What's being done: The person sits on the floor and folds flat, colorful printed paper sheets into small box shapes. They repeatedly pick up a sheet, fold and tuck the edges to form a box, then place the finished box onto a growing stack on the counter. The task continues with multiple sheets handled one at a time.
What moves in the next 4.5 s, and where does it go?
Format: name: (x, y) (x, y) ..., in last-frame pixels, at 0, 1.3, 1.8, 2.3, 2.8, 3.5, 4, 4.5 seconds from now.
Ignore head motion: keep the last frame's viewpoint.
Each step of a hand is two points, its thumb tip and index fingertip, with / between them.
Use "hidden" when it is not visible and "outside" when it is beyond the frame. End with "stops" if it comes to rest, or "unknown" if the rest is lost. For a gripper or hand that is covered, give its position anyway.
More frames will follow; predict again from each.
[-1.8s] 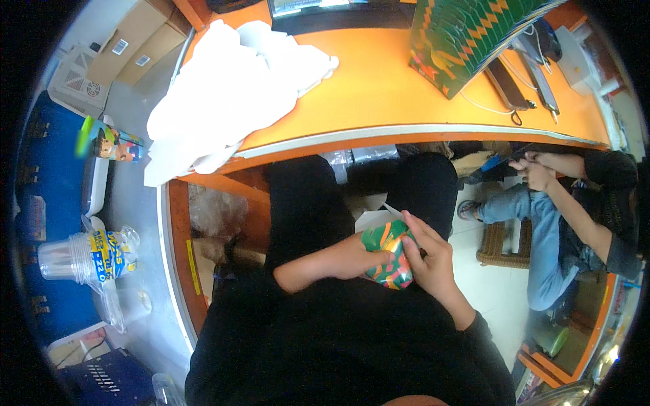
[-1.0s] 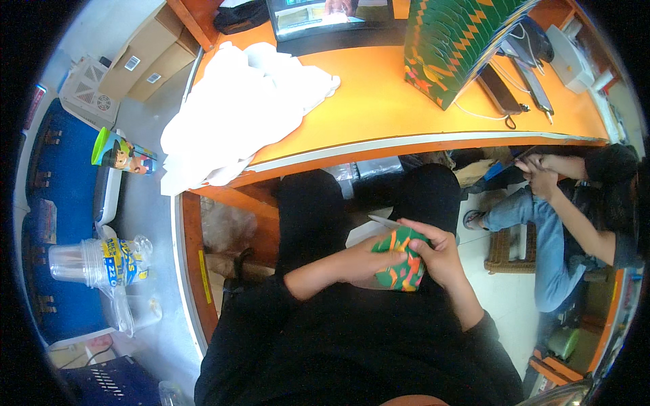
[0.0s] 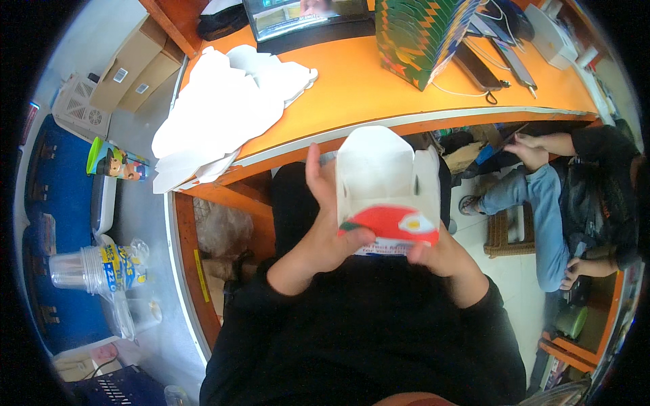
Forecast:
colorful printed paper box: (388, 193) (435, 220) (516, 150) hidden hidden hidden hidden hidden
left hand: (369, 233)/(314, 146) (399, 270)/(401, 174) (464, 205)/(508, 188) unknown
right hand: (407, 254)/(418, 166) (415, 240)/(394, 210) (489, 194)/(479, 150) unknown

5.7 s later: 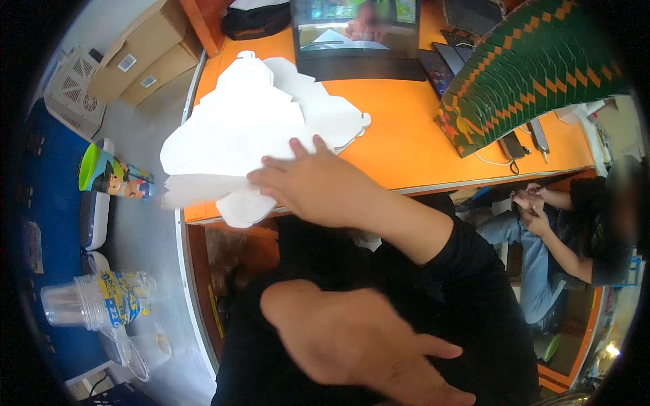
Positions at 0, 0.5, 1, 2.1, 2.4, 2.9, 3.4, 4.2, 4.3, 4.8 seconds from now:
colorful printed paper box sheet: (236, 142) (239, 147) (235, 141) (444, 243) (448, 251) (434, 261) (447, 257) (432, 266) (429, 268) (452, 279)
left hand: (380, 400)/outside (308, 389)/outside (279, 332)/(286, 333) (391, 278)/(400, 257) (400, 286)/(408, 265) (406, 285)/(401, 275) (414, 292)/(421, 267) (418, 287)/(413, 277) (418, 288)/(408, 277) (376, 257)/(372, 270)
right hand: (267, 199)/(265, 177) (258, 212)/(265, 191) (250, 195)/(257, 192) (465, 223)/(482, 200) (412, 273)/(425, 235) (427, 280)/(425, 270) (427, 272)/(437, 251) (415, 283)/(421, 261) (415, 282)/(417, 264) (460, 277)/(460, 283)

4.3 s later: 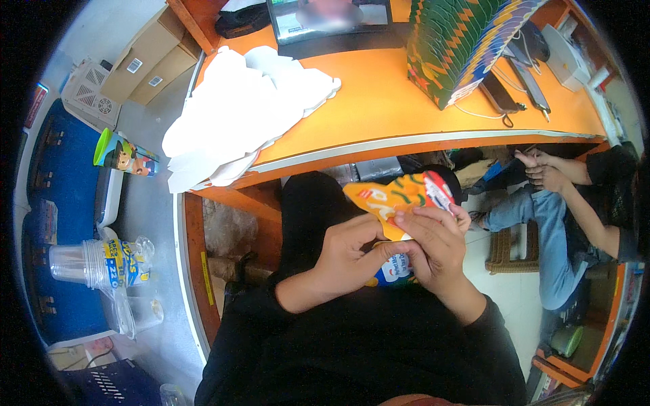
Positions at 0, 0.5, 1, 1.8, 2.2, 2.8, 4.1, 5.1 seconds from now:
colorful printed paper box sheet: (402, 215) (424, 219) (418, 223) (425, 219) (420, 252) (401, 276) (393, 267) (389, 259)
left hand: (402, 248)/(391, 236) (348, 207)/(351, 228) (410, 232)/(419, 215) (416, 237)/(426, 225) (427, 272)/(431, 231) (399, 285)/(415, 272) (400, 270)/(403, 256) (399, 253)/(403, 246)
right hand: (400, 243)/(398, 220) (448, 233)/(448, 239) (451, 256)/(455, 251) (445, 257)/(457, 259) (420, 264)/(448, 229) (418, 268)/(411, 241) (411, 248)/(405, 231) (410, 244)/(406, 233)

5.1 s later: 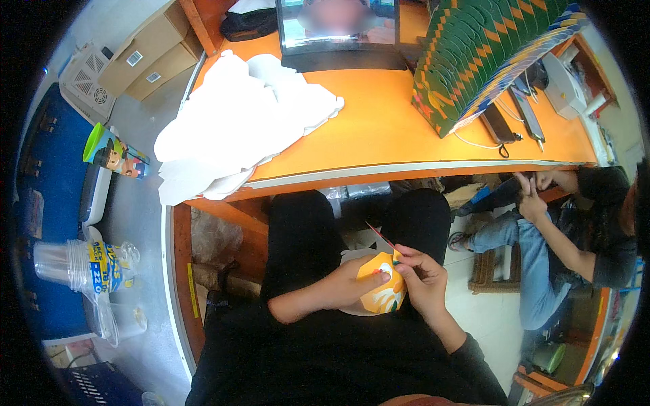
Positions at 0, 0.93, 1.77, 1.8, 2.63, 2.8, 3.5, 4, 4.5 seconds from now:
colorful printed paper box sheet: (378, 281) (400, 251) (398, 288) (398, 287) (393, 257) (394, 254) (382, 261) (384, 285) (390, 283)
left hand: (388, 276)/(392, 269) (390, 315)/(400, 307) (392, 303)/(399, 295) (391, 304)/(398, 298) (389, 261)/(397, 261) (388, 258)/(396, 258) (391, 271)/(395, 249) (381, 297)/(393, 279) (364, 304)/(393, 281)
right hand: (399, 267)/(396, 257) (443, 293)/(422, 237) (399, 291)/(408, 255) (398, 291)/(403, 260) (406, 287)/(418, 284) (410, 279)/(421, 280) (391, 291)/(416, 260) (393, 276)/(397, 233) (421, 268)/(400, 259)

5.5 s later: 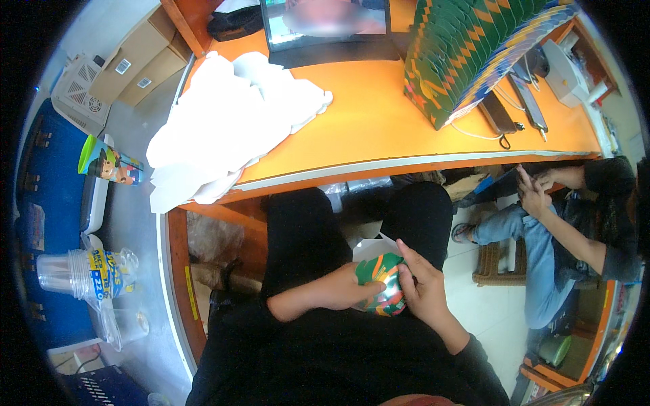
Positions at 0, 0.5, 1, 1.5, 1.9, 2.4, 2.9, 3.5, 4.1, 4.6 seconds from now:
colorful printed paper box sheet: (380, 279) (382, 284) (371, 266) (423, 229) (431, 241) (464, 285) hidden hidden hidden hidden
left hand: (384, 288)/(385, 281) (390, 292)/(395, 282) (390, 253)/(396, 250) (403, 321)/(363, 171) (406, 285)/(391, 178) (448, 210)/(486, 214) (544, 36)/outside (538, 38)/outside (537, 41)/outside (490, 171)/(484, 92)
right hand: (399, 270)/(397, 243) (402, 280)/(394, 254) (374, 309)/(395, 231) (429, 310)/(456, 186) (470, 320)/(481, 205) (471, 329)/(453, 302) unknown

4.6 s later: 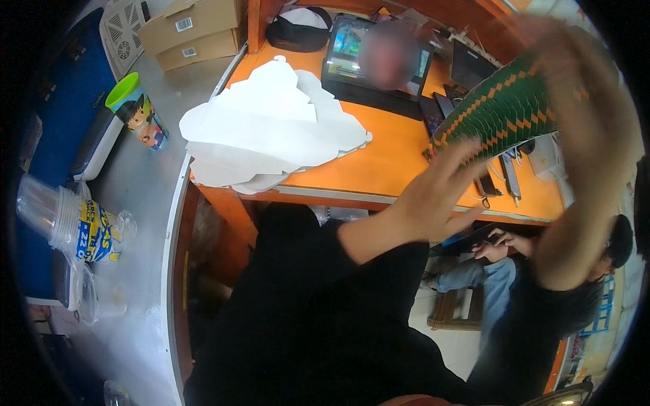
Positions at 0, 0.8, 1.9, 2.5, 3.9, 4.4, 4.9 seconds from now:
colorful printed paper box sheet: (260, 124) (253, 144) (404, 284) (417, 267) (408, 293) (407, 276) (414, 260)
left hand: (477, 212)/(485, 160) (294, 201)/(286, 174) (300, 201)/(317, 220) (391, 285)/(398, 270) (403, 288)/(407, 282) (401, 275)/(402, 266) (413, 266)/(413, 256)
right hand: (566, 42)/(565, 34) (300, 177)/(292, 171) (519, 231)/(506, 221) (403, 275)/(414, 247) (428, 274)/(420, 270) (423, 308)/(426, 300) (423, 288)/(431, 290)

